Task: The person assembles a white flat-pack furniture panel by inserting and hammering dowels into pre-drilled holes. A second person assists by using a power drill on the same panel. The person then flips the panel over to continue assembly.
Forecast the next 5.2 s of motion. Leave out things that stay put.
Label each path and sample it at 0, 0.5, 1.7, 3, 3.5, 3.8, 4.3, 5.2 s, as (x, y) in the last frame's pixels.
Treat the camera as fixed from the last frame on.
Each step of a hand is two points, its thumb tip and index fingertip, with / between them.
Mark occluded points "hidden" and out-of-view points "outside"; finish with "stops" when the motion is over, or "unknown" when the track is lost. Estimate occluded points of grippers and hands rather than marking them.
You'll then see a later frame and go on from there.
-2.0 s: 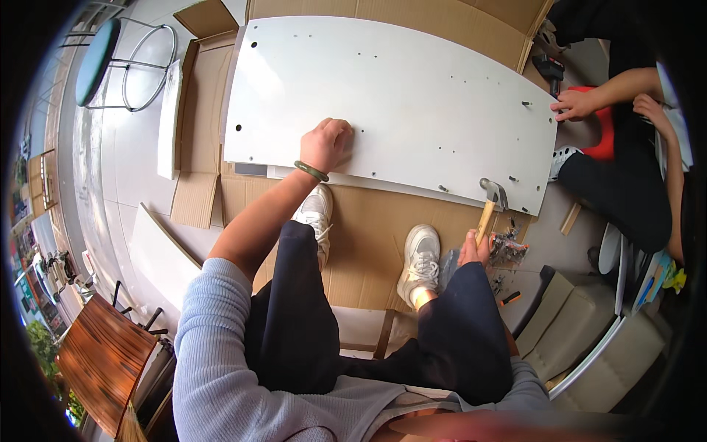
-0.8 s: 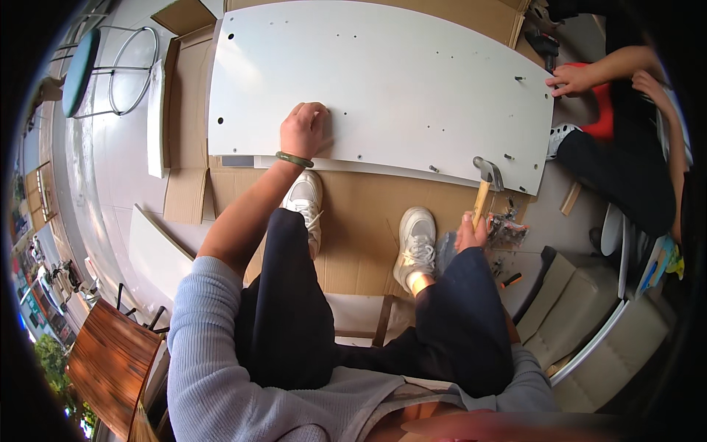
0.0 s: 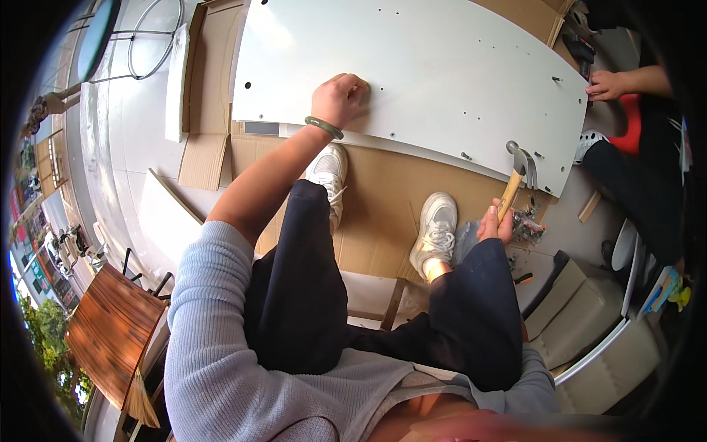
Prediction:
claw hammer with wooden handle: (513, 183) (402, 124) (387, 114) (435, 156) (446, 99) (425, 48) (409, 35) (407, 38)
left hand: (362, 88)/(361, 86) (341, 99)/(335, 84) (319, 95)/(322, 98) (376, 9)/(378, 10) (376, 10)/(379, 9) (362, 16)/(364, 4) (338, 44)/(338, 33) (338, 45)/(339, 37)
right hand: (491, 205)/(492, 199) (410, 159)/(416, 148) (396, 149)/(408, 141) (433, 188)/(435, 181) (442, 129)/(437, 124) (423, 70)/(423, 72) (402, 51)/(403, 62) (407, 56)/(419, 65)

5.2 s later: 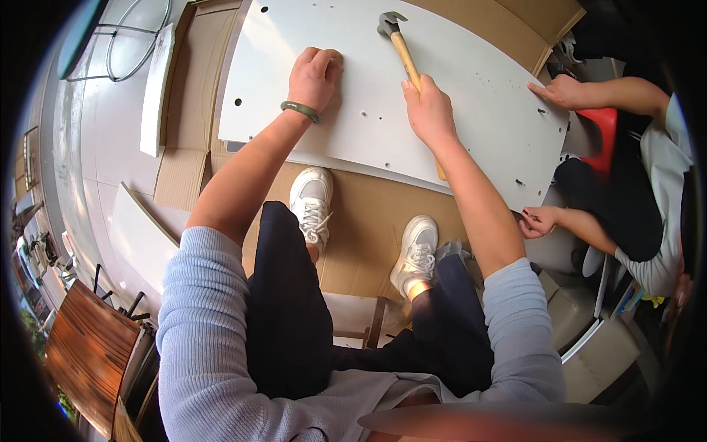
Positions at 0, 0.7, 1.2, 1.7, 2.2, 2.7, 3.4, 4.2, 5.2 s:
claw hammer with wooden handle: (409, 66) (405, 142) stops
left hand: (335, 65)/(337, 56) (369, 159)/(367, 144) (341, 149)/(343, 130) (336, 142)/(342, 129) (324, 135)/(329, 122) (322, 135)/(326, 119) (324, 134)/(330, 121) stops
right hand: (408, 85)/(417, 94) (428, 236)/(425, 227) (465, 262)/(467, 258) (456, 285)/(455, 285) (481, 268)/(479, 268) (481, 264)/(480, 266) (474, 297)/(472, 296) (467, 276)/(472, 279) (490, 255)/(486, 260)

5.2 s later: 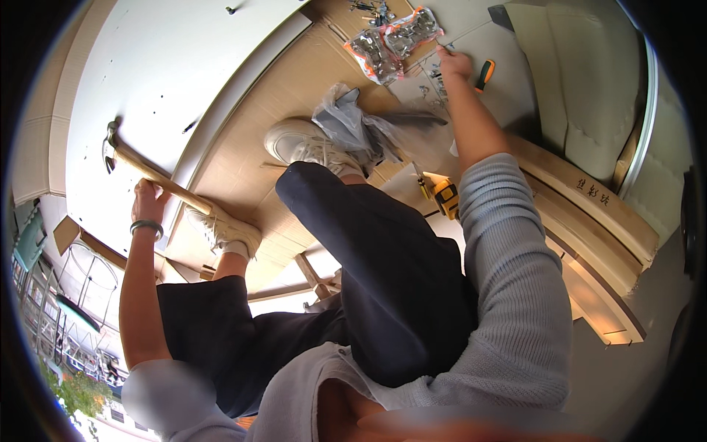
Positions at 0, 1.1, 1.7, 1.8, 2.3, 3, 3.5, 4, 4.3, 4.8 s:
claw hammer with wooden handle: (147, 170) (147, 170) (147, 170) (147, 170) (147, 170) (147, 170) (143, 166) (137, 199) (154, 163) (175, 96)
small metal shelf pin: hidden (323, 26) (157, 97) (156, 101) (159, 93) (161, 99) (157, 111) stops
left hand: (164, 192)/(154, 189) (179, 183)/(166, 175) (183, 176)/(172, 166) (183, 174)/(172, 164) (183, 171)/(173, 160) (181, 172)/(172, 164) (173, 176)/(165, 173) (169, 162)/(177, 149) (193, 163)/(203, 159) (178, 159)/(181, 150)
right hand: (436, 47)/(443, 55) (333, 32)/(330, 25) (170, 95)/(157, 93) (170, 96)/(156, 96) (171, 90)/(156, 91) (170, 94)/(156, 90) (175, 175)/(147, 134) (158, 196)/(159, 183) (200, 146)/(179, 126) (221, 106)/(224, 82)

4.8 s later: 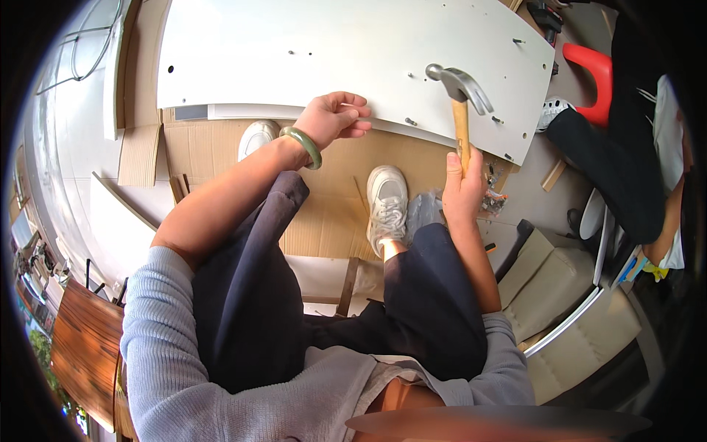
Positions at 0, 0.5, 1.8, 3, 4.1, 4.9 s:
claw hammer with wooden handle: (461, 119) (438, 111) (420, 70) (420, 70) (445, 66) (449, 31)
small metal shelf pin: hidden hidden (398, 58) outside (429, 4) (429, 4)
left hand: (357, 109)/(363, 106) (355, 101)/(363, 94) (397, 57)/(399, 52) (344, 96)/(362, 80) stops
right hand: (450, 154)/(460, 144) (435, 142)/(448, 138) (406, 65)/(411, 54) outside (456, 85)/(464, 74) (460, 36)/(467, 34)

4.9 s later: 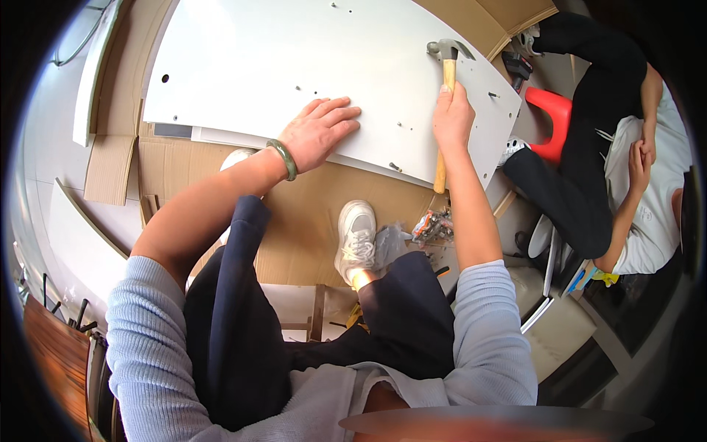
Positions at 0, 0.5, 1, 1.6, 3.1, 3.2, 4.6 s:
claw hammer with wooden handle: (447, 93) (454, 94) (409, 252) (404, 233) stops
white panel with drilled holes and bolts: (342, 75) (342, 75) (342, 75) (342, 75) (377, 108) (398, 99) (356, 119)
left hand: (336, 136)/(355, 123) (333, 138)/(354, 123) (318, 143)/(358, 117) (323, 145)/(351, 113) (60, 108)/(69, 95) unknown
right hand: (448, 91)/(453, 88) (443, 100)/(451, 94) (398, 256)/(404, 249) (438, 209)/(453, 208) (538, 236)/(536, 225) (563, 229)/(560, 217) (509, 233)/(507, 223)

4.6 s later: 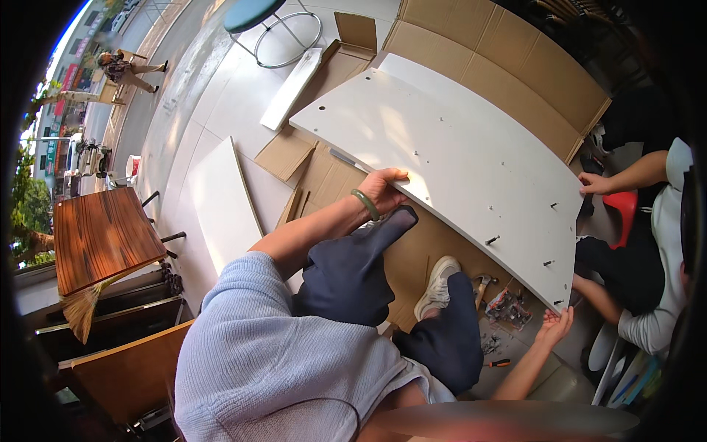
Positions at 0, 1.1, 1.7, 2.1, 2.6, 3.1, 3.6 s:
white panel with drilled holes and bolts: (458, 171) (326, 112) (282, 109) (265, 110) (265, 113) (268, 107) (240, 116)
left hand: (405, 169)/(410, 168) (299, 154)/(309, 144) (265, 139)/(267, 134) (259, 171)/(257, 170) (250, 183)/(245, 177) (315, 159)/(311, 145) (346, 144)/(358, 144)
right hand: (567, 308)/(567, 302) (495, 155)/(484, 162) (372, 111)/(370, 126) (333, 121)/(335, 127) (305, 138)/(307, 142) (360, 225)/(361, 225) (462, 312)/(470, 296)

